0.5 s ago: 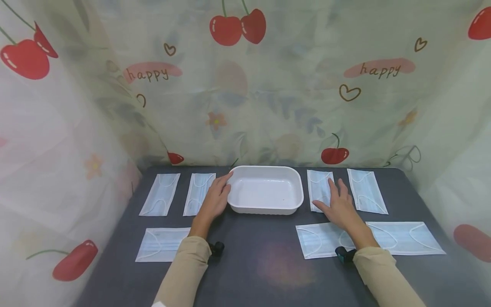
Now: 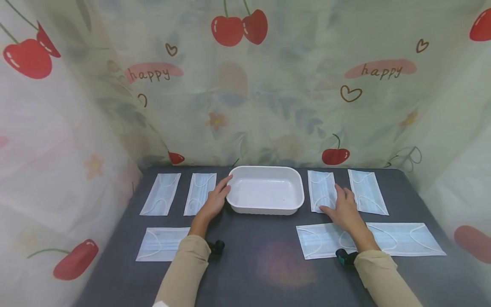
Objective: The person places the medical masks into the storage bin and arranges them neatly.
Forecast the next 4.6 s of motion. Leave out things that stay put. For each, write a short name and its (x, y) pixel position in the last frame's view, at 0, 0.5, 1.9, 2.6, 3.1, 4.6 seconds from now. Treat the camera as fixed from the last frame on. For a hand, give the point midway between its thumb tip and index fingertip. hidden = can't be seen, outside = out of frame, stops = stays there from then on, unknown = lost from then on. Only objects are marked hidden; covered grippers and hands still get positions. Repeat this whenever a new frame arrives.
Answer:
light blue medical mask: (322, 191) (322, 191) (322, 191) (327, 186) (334, 182) (305, 164)
right hand: (326, 194) (331, 198) (330, 204) (340, 192) (351, 187) (331, 158)

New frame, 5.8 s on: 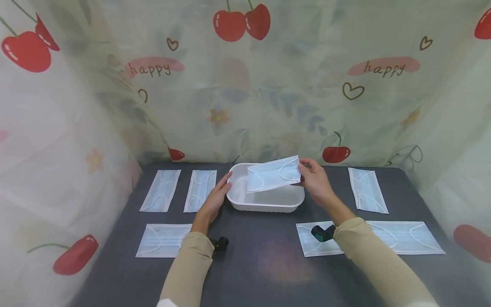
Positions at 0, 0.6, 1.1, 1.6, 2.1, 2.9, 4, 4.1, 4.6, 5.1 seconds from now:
light blue medical mask: (274, 174) (260, 181) (255, 184) (256, 187) (257, 188) stops
right hand: (296, 162) (281, 166) (274, 171) (272, 174) (273, 174) (276, 177) (297, 188) (299, 190) unknown

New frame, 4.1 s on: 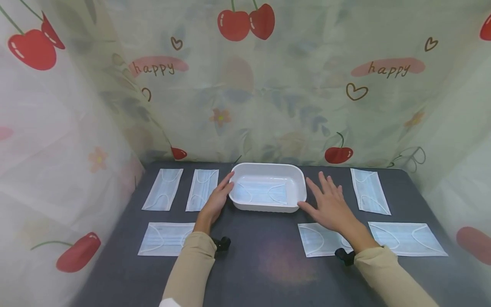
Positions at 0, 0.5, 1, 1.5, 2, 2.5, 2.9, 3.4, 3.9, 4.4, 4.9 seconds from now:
light blue medical mask: (330, 239) (330, 239) (330, 239) (330, 239) (330, 239) (333, 236) (334, 235) (331, 233) (327, 230) (325, 225) (322, 208)

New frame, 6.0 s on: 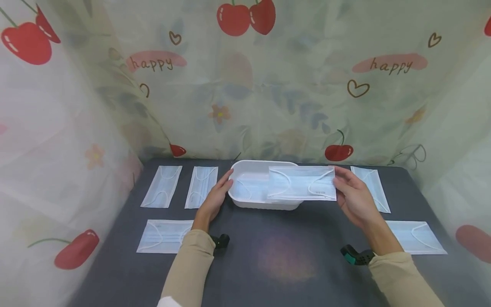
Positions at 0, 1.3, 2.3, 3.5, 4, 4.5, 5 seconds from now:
light blue medical mask: (302, 183) (276, 175) (259, 180) (259, 186) stops
right hand: (327, 171) (299, 163) (281, 168) (275, 171) (274, 172) (274, 175) (287, 175)

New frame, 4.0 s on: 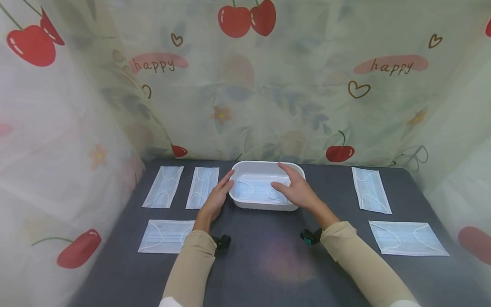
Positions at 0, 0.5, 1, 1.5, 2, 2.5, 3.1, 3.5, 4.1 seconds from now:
right hand: (275, 173) (275, 175) (287, 176) (301, 177) (317, 177) (331, 180) (350, 184) (361, 186) (369, 195)

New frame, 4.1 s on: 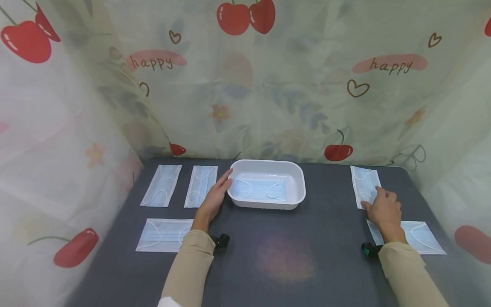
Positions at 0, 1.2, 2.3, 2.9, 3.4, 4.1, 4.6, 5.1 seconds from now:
light blue medical mask: (367, 188) (369, 185) (364, 180) (356, 172) (344, 169) (320, 167) (302, 170) (285, 174)
right hand: (367, 194) (372, 194) (381, 190) (377, 177) (369, 171) (345, 165) (326, 166) (308, 166)

